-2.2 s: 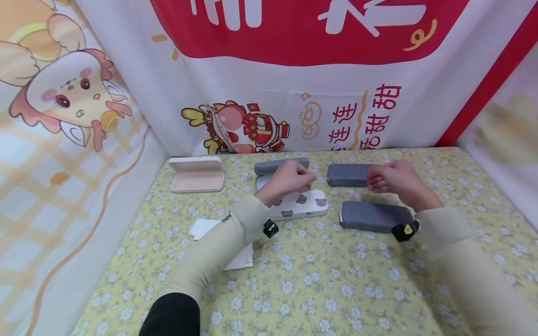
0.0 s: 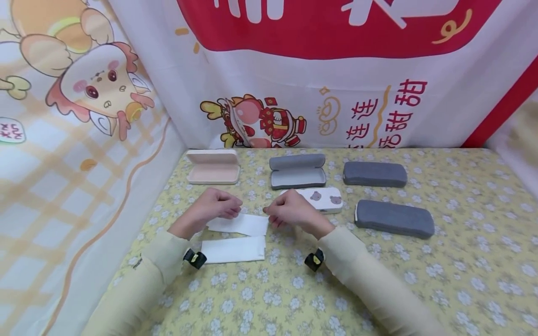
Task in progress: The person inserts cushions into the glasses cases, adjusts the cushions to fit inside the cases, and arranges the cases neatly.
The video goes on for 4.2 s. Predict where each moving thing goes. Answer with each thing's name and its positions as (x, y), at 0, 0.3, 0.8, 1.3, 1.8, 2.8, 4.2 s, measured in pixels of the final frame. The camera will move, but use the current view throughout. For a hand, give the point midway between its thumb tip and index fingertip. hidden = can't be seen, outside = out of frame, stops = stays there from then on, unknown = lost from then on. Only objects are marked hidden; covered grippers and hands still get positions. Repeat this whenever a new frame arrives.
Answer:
white folded cloth: (239, 224) (239, 224) (235, 224) (233, 224) (231, 221) (250, 200) (286, 178)
left hand: (236, 202) (226, 206) (219, 210) (214, 212) (212, 210) (226, 194) (258, 175)
right hand: (262, 214) (258, 216) (262, 224) (265, 221) (264, 222) (278, 188) (310, 167)

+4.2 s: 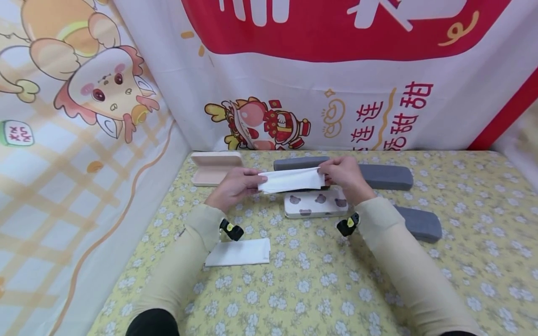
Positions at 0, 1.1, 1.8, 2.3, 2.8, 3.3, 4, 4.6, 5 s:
grey glasses case: (300, 164) (300, 164) (300, 164) (300, 164) (300, 164) (299, 173) (300, 176) stops
left hand: (262, 177) (272, 173) (274, 179) (275, 181) (266, 168) (272, 172) (273, 175) (273, 180) (268, 183)
right hand: (315, 169) (323, 171) (321, 172) (327, 169) (325, 165) (322, 167) (324, 172) (325, 176) (327, 175)

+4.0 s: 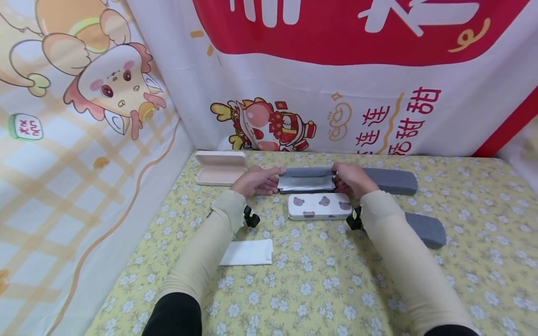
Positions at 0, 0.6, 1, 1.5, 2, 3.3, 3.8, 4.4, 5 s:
white folded cloth: (245, 252) (245, 252) (245, 252) (245, 252) (245, 252) (245, 252) (239, 254) (241, 253) (245, 224)
left hand: (278, 176) (278, 181) (273, 184) (261, 191) (253, 202) (213, 244) (212, 247) (214, 245) (220, 220)
right hand: (329, 174) (330, 178) (332, 178) (327, 175) (306, 192) (266, 242) (265, 245) (266, 242) (264, 215)

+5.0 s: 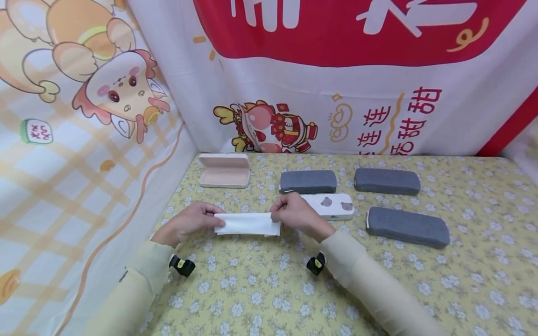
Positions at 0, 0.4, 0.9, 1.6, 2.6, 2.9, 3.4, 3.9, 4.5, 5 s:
white folded cloth: (247, 224) (242, 212) (239, 201) (231, 186) (225, 175) (224, 173) (225, 176) stops
left hand: (224, 221) (220, 206) (217, 196) (210, 182) (204, 171) (204, 169) (204, 173) (202, 177) (194, 170) (196, 163)
right hand: (267, 215) (263, 207) (258, 197) (251, 186) (243, 174) (242, 173) (240, 172) (242, 171) (250, 165) (248, 164)

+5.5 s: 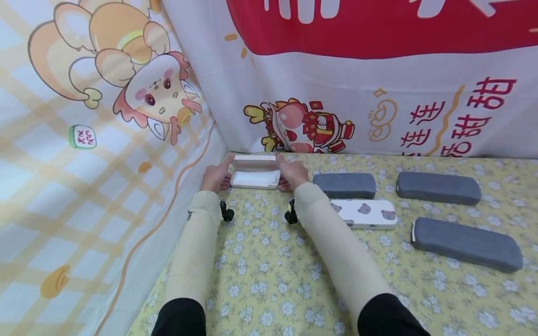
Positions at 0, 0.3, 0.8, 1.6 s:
left hand: (228, 165) (228, 168) (227, 170) (228, 177)

